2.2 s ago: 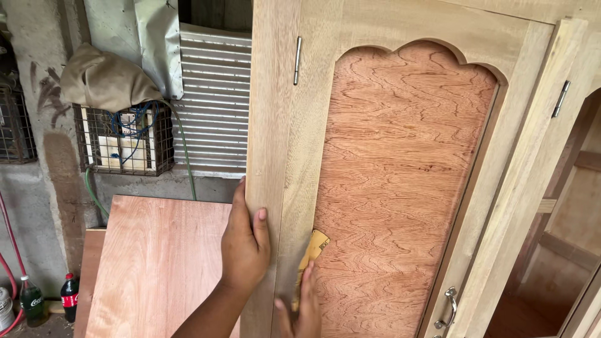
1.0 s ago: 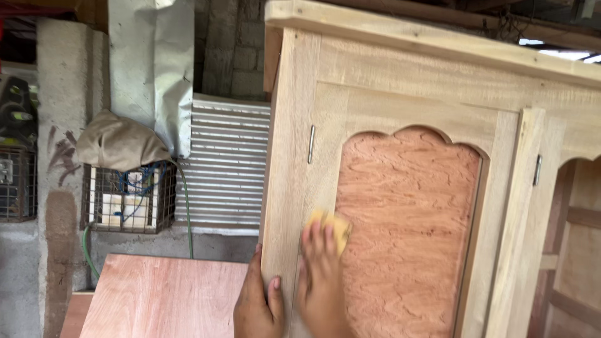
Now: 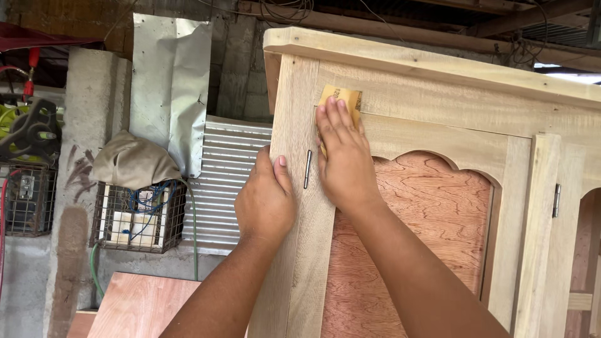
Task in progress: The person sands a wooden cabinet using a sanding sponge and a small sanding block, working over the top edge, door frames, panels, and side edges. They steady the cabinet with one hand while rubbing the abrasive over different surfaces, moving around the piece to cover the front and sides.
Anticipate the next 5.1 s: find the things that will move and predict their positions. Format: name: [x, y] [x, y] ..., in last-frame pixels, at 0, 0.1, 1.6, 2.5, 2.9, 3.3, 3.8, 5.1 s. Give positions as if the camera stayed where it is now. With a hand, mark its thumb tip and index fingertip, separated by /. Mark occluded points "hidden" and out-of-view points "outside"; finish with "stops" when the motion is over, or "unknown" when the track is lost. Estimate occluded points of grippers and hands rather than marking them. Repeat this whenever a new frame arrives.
yellow folded sandpaper: [340, 108] [342, 99] [428, 99] [316, 92] [495, 127] [474, 130] [504, 142] [475, 131]
left hand: [280, 158]/[270, 150] [280, 157]/[272, 151] [271, 160]/[260, 158] [273, 160]/[263, 165] [268, 160]/[259, 166] [273, 151]/[245, 134] [262, 165]/[227, 145] [300, 178]/[272, 134]
right hand: [325, 131]/[323, 98] [323, 125]/[319, 94] [426, 105]/[418, 97] [320, 120]/[317, 87] [487, 137]/[478, 125] [457, 164]/[461, 129] [484, 168]/[490, 136] [453, 151]/[460, 123]

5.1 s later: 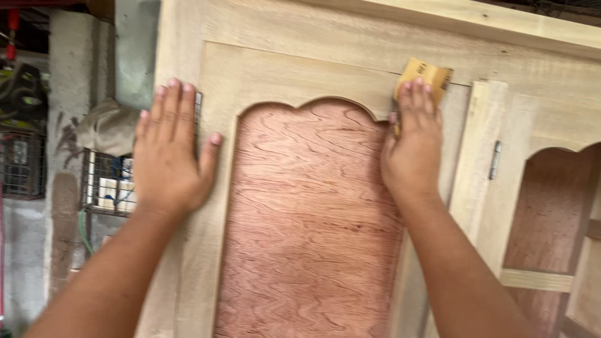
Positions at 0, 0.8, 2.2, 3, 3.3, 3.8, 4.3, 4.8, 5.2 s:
yellow folded sandpaper: [423, 84] [410, 70] [204, 209] [177, 298] [183, 196] [184, 291] [185, 175] [186, 296] [214, 273]
left hand: [215, 131]/[184, 82] [220, 139]/[195, 92] [175, 236]/[190, 220] [156, 295]/[162, 282] [202, 206]/[170, 170] [209, 300]/[195, 265] [219, 183]/[220, 148] [211, 305]/[220, 272] [217, 312]/[245, 280]
right hand: [398, 108]/[408, 75] [384, 99]/[382, 57] [189, 258]/[188, 218] outside/[179, 316] [234, 335]/[236, 294] [239, 333]/[248, 290] [252, 312]/[259, 270] outside/[262, 297] outside/[267, 312]

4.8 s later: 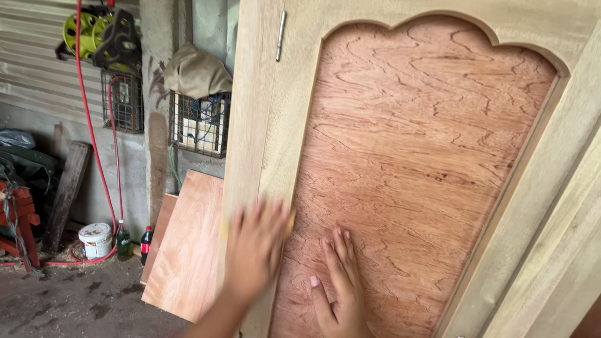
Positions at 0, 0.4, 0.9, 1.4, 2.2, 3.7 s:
yellow folded sandpaper: [258, 223] [283, 207] [293, 154] [271, 256] [288, 222] [320, 147]
left hand: [279, 233]/[288, 206] [284, 240]/[311, 217] [288, 196]/[314, 180] [267, 258]/[294, 256] [259, 259]/[287, 266] [330, 177]/[337, 159]
right hand: [316, 273]/[327, 234] [313, 287]/[330, 248] [302, 331]/[326, 297] outside/[321, 334] outside outside

